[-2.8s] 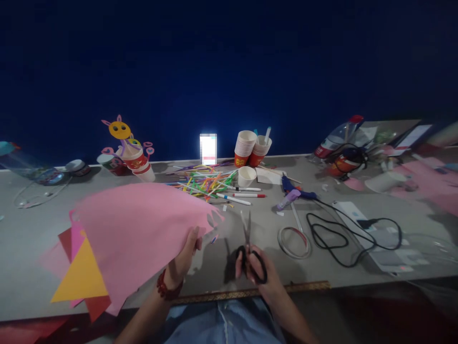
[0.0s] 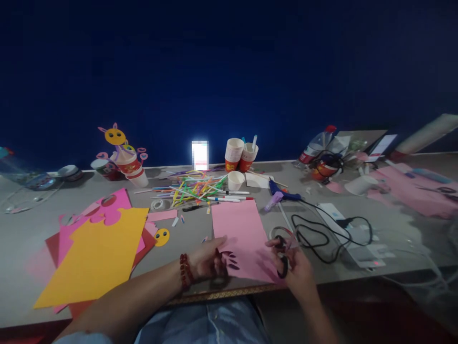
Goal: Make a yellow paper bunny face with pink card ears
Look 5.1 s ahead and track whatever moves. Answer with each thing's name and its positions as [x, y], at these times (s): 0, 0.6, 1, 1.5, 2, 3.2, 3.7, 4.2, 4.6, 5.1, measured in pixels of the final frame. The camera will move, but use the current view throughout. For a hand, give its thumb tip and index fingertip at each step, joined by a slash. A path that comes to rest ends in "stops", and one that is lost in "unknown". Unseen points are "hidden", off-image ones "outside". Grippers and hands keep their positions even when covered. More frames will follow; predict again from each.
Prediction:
black-handled scissors: [288, 247] [242, 241] [241, 236] [226, 246] [212, 250] [211, 251] [216, 249] [226, 235] [229, 233] [213, 254]
left hand: [232, 238]/[230, 250] [201, 243]/[204, 240] [202, 240]/[204, 241] [205, 238]/[204, 239] [204, 236]/[197, 214] [202, 235]/[200, 217] [203, 236]/[200, 218] [206, 247]/[207, 222] [206, 244]/[207, 249] [204, 238]/[204, 244]
right hand: [272, 254]/[275, 244] [251, 250]/[248, 232] [247, 241]/[248, 226] [219, 255]/[221, 260] [209, 261]/[208, 269] [207, 263]/[208, 270] [210, 258]/[214, 265] [205, 248]/[214, 240] [210, 241]/[216, 238] [209, 266]/[214, 271]

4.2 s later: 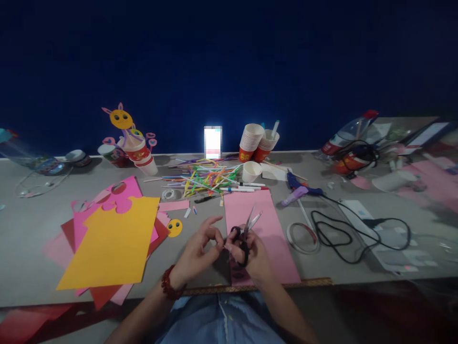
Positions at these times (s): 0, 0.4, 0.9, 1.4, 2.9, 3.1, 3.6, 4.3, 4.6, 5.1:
black-handled scissors: [245, 233] [248, 231] [231, 252] [231, 253] [240, 247] [248, 232] [247, 235] [247, 232] [232, 256] [231, 255]
small pink card ear: [224, 246] [222, 240] [217, 235] [217, 236] [218, 237] [223, 242] [228, 242] [225, 241] stops
left hand: [225, 246]/[225, 219] [224, 243]/[224, 246] [222, 237]/[222, 243] [223, 237]/[222, 243] [223, 238]/[223, 244] [229, 244]/[225, 249] [227, 244]/[224, 253] [224, 241]/[222, 250] stops
right hand: [223, 246]/[231, 237] [227, 239]/[233, 235] [229, 266]/[231, 268] [227, 272]/[231, 270] [230, 261]/[236, 260] [228, 248]/[235, 239] [227, 247]/[234, 238] [227, 247]/[234, 242] [228, 275]/[234, 275] [230, 277]/[240, 278]

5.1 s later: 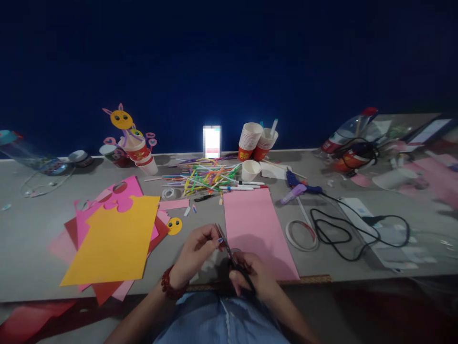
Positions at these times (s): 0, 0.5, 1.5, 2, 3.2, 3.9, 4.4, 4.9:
black-handled scissors: [230, 252] [229, 252] [236, 243] [236, 242] [233, 246] [230, 253] [230, 253] [240, 246]
small pink card ear: [220, 240] [220, 239] [209, 234] [209, 234] [209, 234] hidden hidden hidden
small pink card ear: [195, 208] [195, 208] [195, 208] [195, 211] [211, 221] [216, 235] [218, 235] [221, 235]
left hand: [222, 239]/[218, 248] [223, 238]/[219, 247] [190, 208]/[196, 207] [192, 208]/[195, 210] [211, 223]/[213, 211] [219, 243]/[228, 211] [219, 243]/[229, 212] [221, 241]/[229, 215]
right hand: [228, 273]/[238, 274] [226, 272]/[237, 273] [226, 257]/[235, 258] [229, 254]/[235, 256] [226, 261]/[233, 263] [228, 275]/[236, 278] [227, 274]/[238, 275] [233, 262]/[236, 263]

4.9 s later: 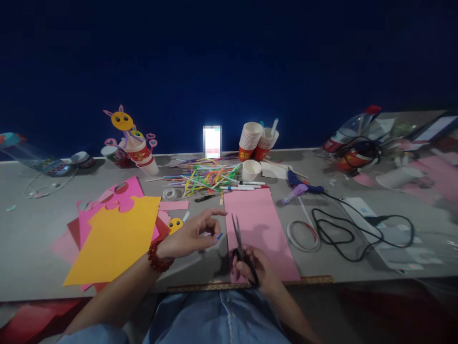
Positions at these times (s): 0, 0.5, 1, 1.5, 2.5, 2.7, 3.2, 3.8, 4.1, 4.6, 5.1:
black-handled scissors: [240, 247] [240, 235] [244, 235] [245, 235] [227, 253] [227, 253] [227, 252] [227, 252] [230, 253] [253, 224] [233, 214]
small pink card ear: [220, 236] [225, 232] [227, 237] [224, 238] [213, 236] [213, 236] [214, 234] [214, 235] [214, 234] [199, 227] [202, 227]
left hand: [221, 241]/[229, 215] [227, 234]/[226, 224] [226, 239]/[225, 232] [223, 241]/[221, 235] [219, 234]/[214, 227] [218, 234]/[213, 226] [217, 233]/[213, 226] [217, 233]/[212, 226] [215, 233]/[211, 226] [199, 226]/[197, 225] [201, 226]/[201, 224]
right hand: [233, 263]/[236, 264] [221, 250]/[227, 250] [226, 244]/[230, 250] [223, 246]/[229, 252] [219, 269]/[226, 270] [218, 269]/[226, 270] [219, 267]/[230, 270] [219, 266]/[230, 269] [222, 261]/[234, 266] [258, 235]/[264, 232] [243, 221]/[246, 217]

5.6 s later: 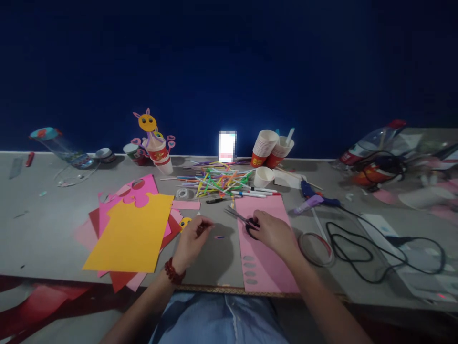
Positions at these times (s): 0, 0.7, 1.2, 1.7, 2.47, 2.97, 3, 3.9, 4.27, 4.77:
round yellow paper face: [186, 224] [186, 224] [187, 225] [188, 227] [215, 242] [229, 235] [229, 235] [226, 230] [223, 222] [210, 216]
clear glue bottle with purple base: [308, 204] [308, 204] [308, 204] [308, 204] [308, 204] [308, 204] [308, 204] [269, 217] [252, 223] [236, 229]
purple glue cap: [298, 210] [298, 210] [298, 210] [298, 210] [298, 210] [298, 210] [298, 210] [266, 228] [251, 236] [226, 221]
left hand: [213, 227]/[214, 226] [217, 222]/[224, 224] [193, 228]/[196, 217] [187, 229]/[189, 223] [221, 246]/[220, 230] unknown
right hand: [252, 227]/[256, 224] [252, 231]/[256, 227] [254, 232]/[256, 228] [254, 231]/[255, 227] [227, 246]/[227, 250] [238, 246]/[235, 249] [238, 246]/[235, 250] unknown

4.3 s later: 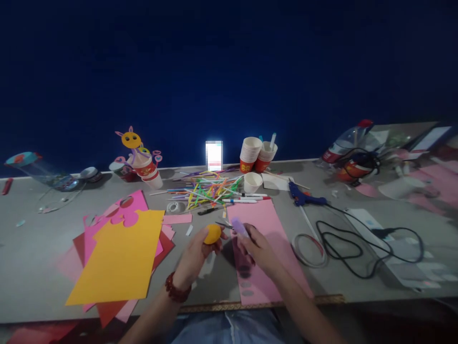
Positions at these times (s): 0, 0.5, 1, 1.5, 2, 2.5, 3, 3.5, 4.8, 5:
round yellow paper face: [213, 234] [200, 230] [198, 229] [198, 229] [199, 230] [214, 258] [221, 257] [222, 256] [227, 251] [226, 253]
clear glue bottle with purple base: [241, 232] [226, 240] [248, 252] [248, 258] [245, 261] [255, 258] [260, 291] [250, 282] [244, 269] [249, 264]
purple glue cap: [242, 246] [216, 232] [189, 227] [208, 218] stops
left hand: [208, 229]/[223, 229] [209, 235]/[209, 217] [191, 224]/[195, 229] [210, 223]/[210, 210] [195, 232]/[196, 231] [205, 262]/[211, 265] [220, 257]/[223, 256] [222, 257]/[231, 251] [221, 259]/[230, 247] [222, 259]/[230, 246]
right hand: [237, 233]/[238, 237] [227, 247]/[227, 242] [241, 257]/[242, 249] [244, 262]/[239, 250] [247, 260]/[240, 254] [253, 263]/[253, 248] [251, 284]/[254, 276] [240, 278]/[240, 265] [238, 264]/[237, 259] [238, 262]/[236, 257]

